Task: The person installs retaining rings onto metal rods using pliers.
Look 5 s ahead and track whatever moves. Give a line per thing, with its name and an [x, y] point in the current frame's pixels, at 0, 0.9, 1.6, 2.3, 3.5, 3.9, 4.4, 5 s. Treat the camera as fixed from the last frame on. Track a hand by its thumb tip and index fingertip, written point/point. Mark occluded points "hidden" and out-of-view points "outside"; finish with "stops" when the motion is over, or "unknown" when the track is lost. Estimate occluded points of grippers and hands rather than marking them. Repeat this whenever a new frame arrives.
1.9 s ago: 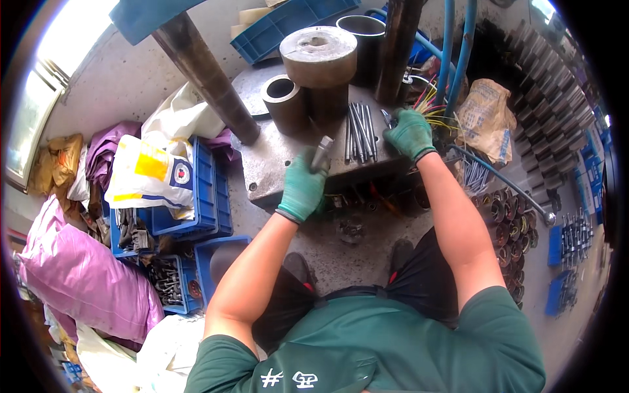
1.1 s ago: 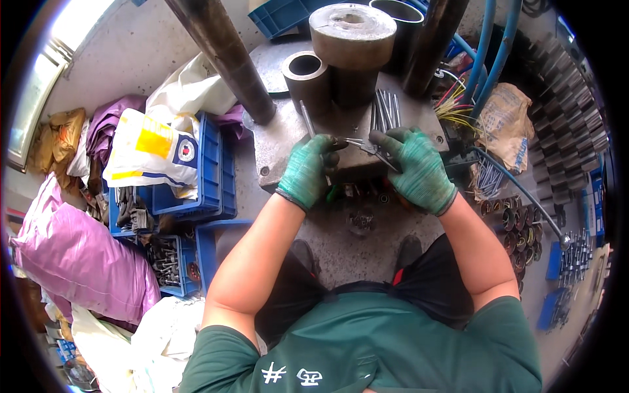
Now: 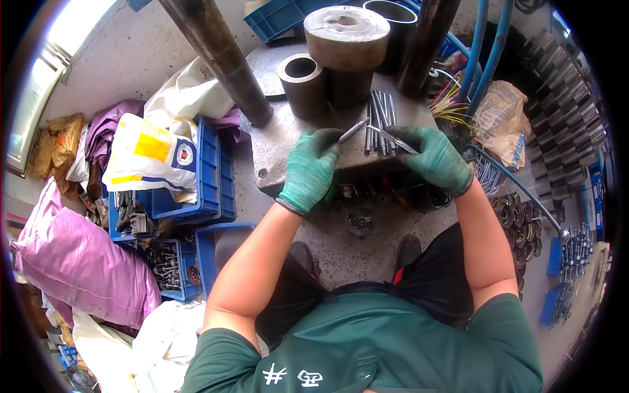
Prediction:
bent-nose snap ring pliers: [395, 140] [385, 163] [376, 165] [402, 119] [420, 109] [412, 111] [377, 139] [371, 146]
steel rod: [343, 139] [364, 148] [363, 141] [324, 122] [340, 114] [329, 107] [329, 126] [327, 130]
left hand: [333, 146]/[336, 134] [348, 159]/[361, 138] [340, 156]/[362, 137] [308, 133]/[336, 114] [339, 125]/[332, 112] [329, 124]/[325, 115] [339, 135]/[340, 134] [337, 135]/[341, 139]
right hand: [402, 154]/[392, 126] [402, 182]/[383, 158] [394, 185]/[374, 160] [404, 150]/[390, 141] [415, 135]/[405, 118] [408, 138]/[400, 123] [401, 163]/[387, 130] [395, 162]/[379, 135]

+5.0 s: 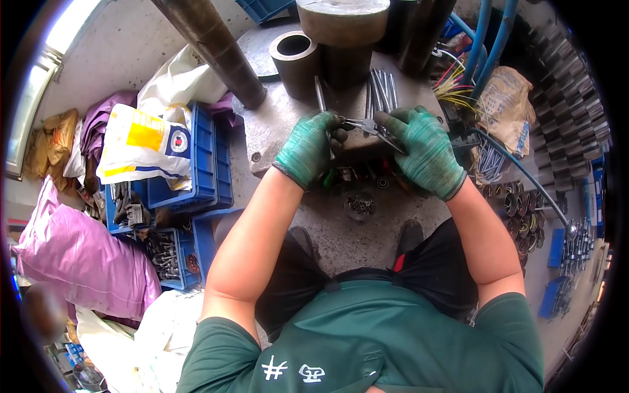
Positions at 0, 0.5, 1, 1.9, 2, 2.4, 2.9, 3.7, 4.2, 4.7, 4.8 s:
bent-nose snap ring pliers: [371, 127] [411, 110] [406, 133] [391, 138] [388, 138] [415, 110] [390, 108] [387, 134] [429, 89] [433, 92] [440, 93]
steel rod: [323, 110] [348, 106] [364, 124] [359, 128] [352, 131] [302, 107] [267, 104] [262, 118] stops
steel rod: hidden hidden hidden hidden hidden hidden hidden [314, 102] [334, 129] [335, 131] [337, 140]
left hand: [334, 116]/[339, 120] [333, 120]/[342, 105] [346, 129]/[356, 116] [352, 123]/[362, 123] [348, 120]/[360, 122] [304, 120]/[308, 113] [262, 126]/[270, 109] [330, 108]/[336, 103] [337, 137]/[337, 119] [341, 138]/[338, 123] [343, 146]/[340, 131]
right hand: [397, 144]/[379, 116] [413, 128]/[406, 100] [417, 152]/[400, 124] [408, 160]/[387, 127] [405, 162]/[384, 128] [404, 123]/[405, 112] [393, 123]/[398, 113] [381, 146]/[383, 129] [416, 107]/[413, 102] [418, 106]/[415, 101] [422, 102]/[421, 97]

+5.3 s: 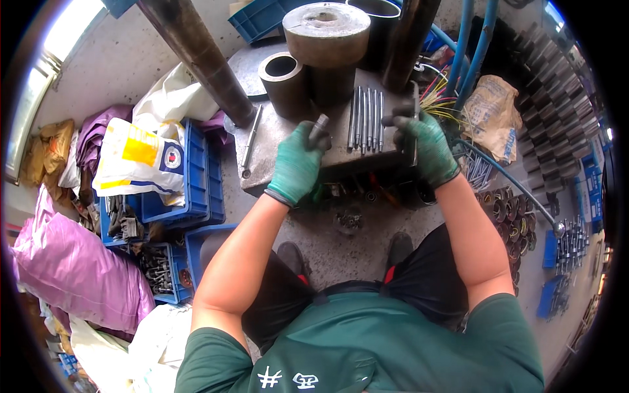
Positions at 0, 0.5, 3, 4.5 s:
bent-nose snap ring pliers: [416, 110] [372, 133] [347, 152] [361, 155]
steel rod: [316, 133] [324, 138] [297, 132] [337, 142]
left hand: [325, 143]/[324, 135] [342, 147]/[343, 141] [316, 148]/[318, 140] [313, 152]/[329, 132]
right hand: [396, 119]/[395, 113] [352, 147]/[353, 137] [375, 157]/[349, 139] [372, 175]/[355, 152]

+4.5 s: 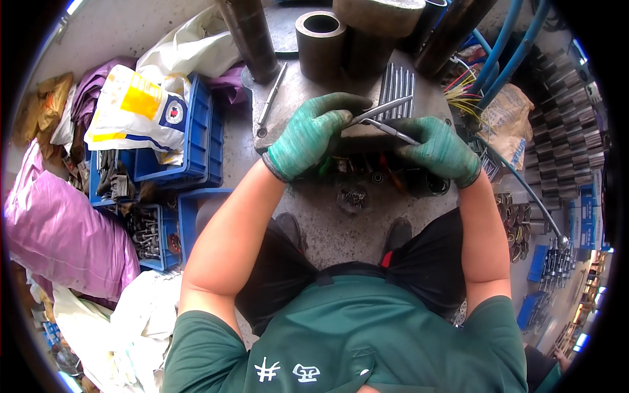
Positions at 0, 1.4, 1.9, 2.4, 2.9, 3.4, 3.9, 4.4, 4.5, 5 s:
bent-nose snap ring pliers: [391, 131] [373, 134] [330, 123] [355, 112] [384, 102] [388, 98] [398, 115] [407, 132] [404, 132] [400, 131]
steel rod: [371, 113] [346, 88] [290, 74] [266, 73] [331, 100] [327, 95] [327, 76] [349, 94] [350, 97] [355, 96]
left hand: [345, 119]/[363, 102] [327, 97]/[344, 85] [291, 89]/[302, 77] [284, 92]/[286, 70] [351, 121]/[349, 110] [349, 115]/[347, 108] [337, 97]/[343, 100] [364, 108]/[364, 114] [363, 108]/[361, 115] [367, 112]/[366, 117]
right hand: [401, 153]/[384, 127] [380, 162]/[365, 138] [359, 141]/[362, 136] [347, 143]/[341, 131] [365, 119]/[358, 98] [375, 130]/[376, 93] [393, 143]/[390, 125] [428, 160]/[422, 122] [426, 156]/[417, 122] [423, 152]/[413, 123]

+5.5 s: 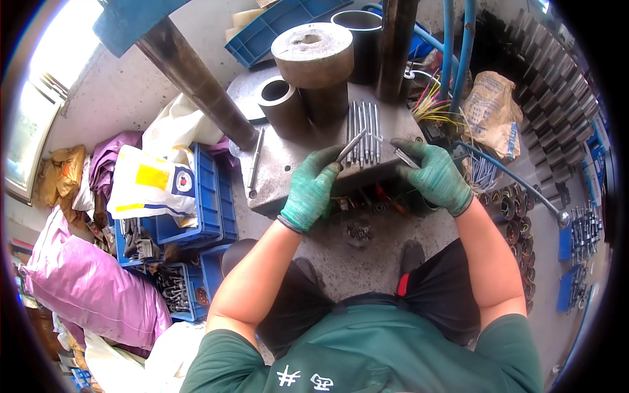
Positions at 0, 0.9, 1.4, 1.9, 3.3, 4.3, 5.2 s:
bent-nose snap ring pliers: [401, 154] [385, 180] [382, 179] [396, 136] [408, 137] [374, 153] [355, 173]
steel rod: [347, 150] [355, 174] [346, 173] [260, 141] [254, 163] stops
steel rod: hidden hidden hidden hidden [329, 155] [309, 162] [303, 158]
left hand: [335, 164]/[339, 149] [349, 173]/[360, 170] [338, 165]/[355, 169] [264, 166]/[267, 142] [322, 164]/[326, 150] [331, 175]/[331, 175] [322, 169]/[324, 170]
right hand: [402, 169]/[397, 144] [400, 192]/[381, 168] [396, 198]/[378, 176] [389, 141]/[394, 128] [396, 144]/[392, 139] [392, 177]/[378, 143] [381, 183]/[363, 160]

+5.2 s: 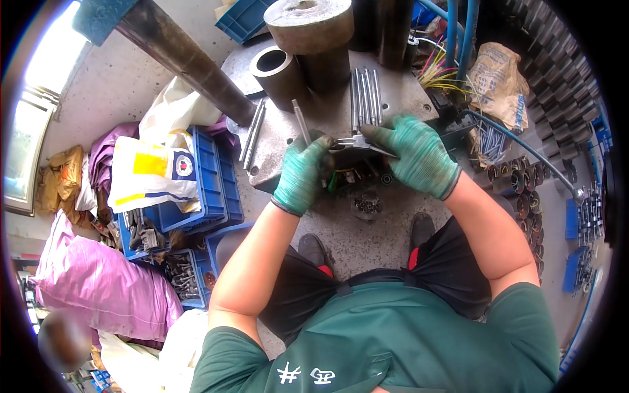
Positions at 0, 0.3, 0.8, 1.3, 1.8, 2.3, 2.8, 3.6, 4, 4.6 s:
bent-nose snap ring pliers: [361, 142] [386, 119] [384, 132] [376, 139] [360, 152] [359, 152] [365, 152] [374, 151] [373, 154] [405, 124]
steel rod: [305, 130] [329, 128] [339, 138] [327, 137] [332, 135] [332, 133] [337, 131] [350, 131] [352, 132] [349, 127]
left hand: [326, 140]/[327, 141] [320, 140]/[324, 128] [330, 152]/[328, 133] [315, 169]/[318, 132] [313, 147]/[324, 128] [316, 143]/[334, 123] [321, 142]/[336, 126] [327, 147]/[350, 126] [331, 150]/[351, 129] [327, 142]/[347, 119]
right hand: [389, 152]/[368, 128] [401, 136]/[386, 110] [406, 149]/[384, 125] [396, 159]/[372, 138] [381, 172]/[359, 157] [383, 172]/[359, 156] [393, 170]/[371, 160] [395, 171]/[370, 153] [394, 176]/[369, 157] [406, 146]/[390, 130]

